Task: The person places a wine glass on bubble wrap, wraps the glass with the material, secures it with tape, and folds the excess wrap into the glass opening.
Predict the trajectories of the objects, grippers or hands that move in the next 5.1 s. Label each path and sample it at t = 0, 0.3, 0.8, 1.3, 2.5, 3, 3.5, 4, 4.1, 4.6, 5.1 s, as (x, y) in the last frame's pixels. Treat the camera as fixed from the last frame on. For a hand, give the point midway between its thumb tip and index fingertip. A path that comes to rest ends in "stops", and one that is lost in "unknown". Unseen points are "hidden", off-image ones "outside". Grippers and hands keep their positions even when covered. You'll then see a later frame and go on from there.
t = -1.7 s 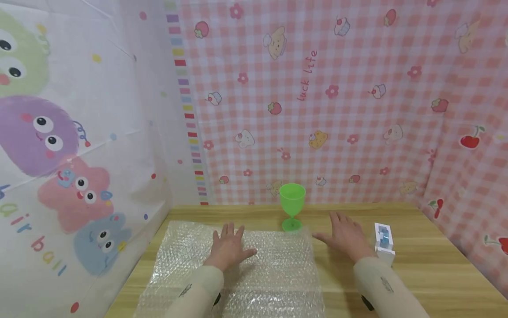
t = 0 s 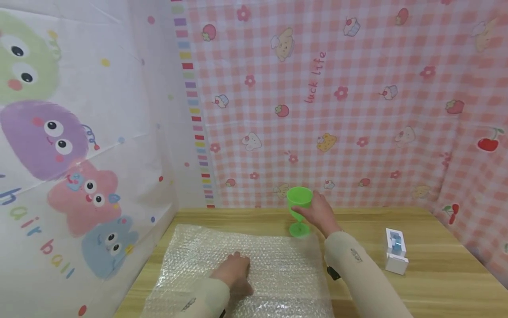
green plastic wine glass: (299, 208) (299, 208) (304, 205) (318, 193) (312, 224) (311, 265) (313, 278) (315, 278) stops
left hand: (248, 277) (248, 276) (249, 275) (249, 272) (250, 271) (250, 272) (251, 271) (254, 265) stops
right hand: (298, 199) (298, 199) (302, 193) (317, 181) (308, 203) (305, 239) (305, 249) (309, 251) stops

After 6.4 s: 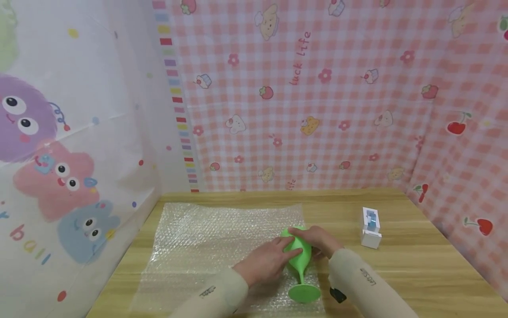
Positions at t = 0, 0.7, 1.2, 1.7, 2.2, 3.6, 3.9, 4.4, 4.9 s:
green plastic wine glass: (299, 260) (297, 257) (294, 256) (291, 257) (287, 256) (277, 256) (276, 256) stops
left hand: (291, 253) (289, 253) (288, 250) (287, 251) (282, 246) (270, 247) (269, 242) stops
right hand: (292, 234) (316, 244) (309, 248) (303, 246) (298, 240) (283, 235) (280, 235) (277, 234) (276, 234)

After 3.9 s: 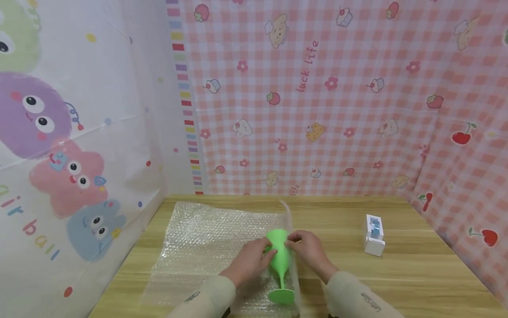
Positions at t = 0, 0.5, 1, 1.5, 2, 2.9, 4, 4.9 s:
clear bubble wrap sheet: (227, 260) (227, 260) (226, 260) (227, 259) (228, 259) (234, 258) (236, 260) (238, 259)

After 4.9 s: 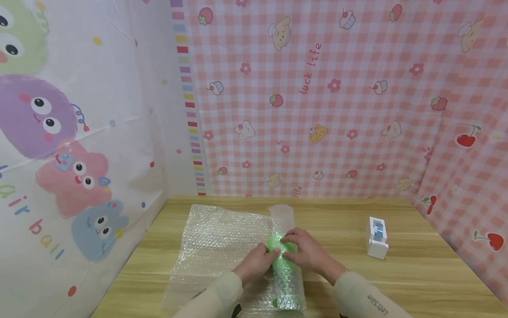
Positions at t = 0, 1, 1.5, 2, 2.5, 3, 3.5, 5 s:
green plastic wine glass: (283, 262) (286, 263) (287, 264) (287, 263) (288, 264) (289, 263) (289, 263) (293, 264)
clear bubble wrap sheet: (240, 261) (246, 261) (246, 262) (246, 262) (247, 262) (247, 262) (249, 260) (258, 260)
left hand: (273, 249) (277, 251) (277, 252) (276, 248) (278, 245) (279, 247) (277, 246) (285, 244)
right hand: (279, 244) (282, 244) (280, 245) (281, 244) (281, 244) (285, 243) (284, 244) (290, 242)

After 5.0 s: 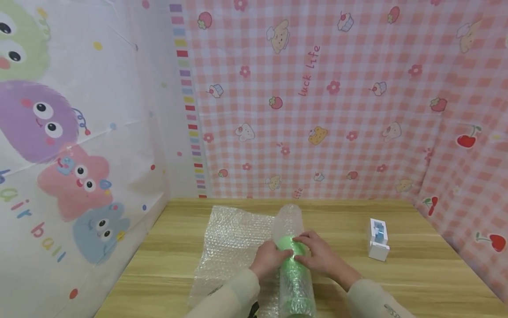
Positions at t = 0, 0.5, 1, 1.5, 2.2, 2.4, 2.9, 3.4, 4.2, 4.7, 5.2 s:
left hand: (285, 246) (283, 248) (281, 249) (281, 249) (276, 243) (279, 242) (279, 244) (274, 244) (273, 243) (271, 246) (274, 247)

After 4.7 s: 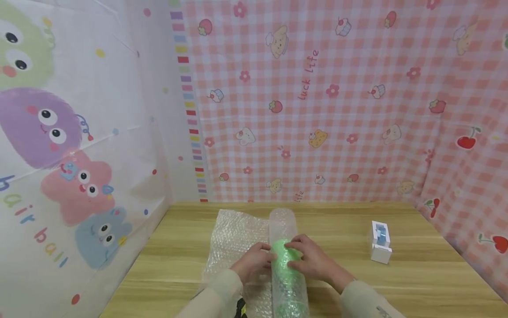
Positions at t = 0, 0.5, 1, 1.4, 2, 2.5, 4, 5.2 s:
clear bubble wrap sheet: (260, 264) (264, 263) (265, 264) (266, 265) (267, 265) (266, 264) (267, 264) (272, 264)
left hand: (272, 249) (275, 250) (282, 251) (285, 252) (283, 253) (277, 249) (278, 249) (275, 253)

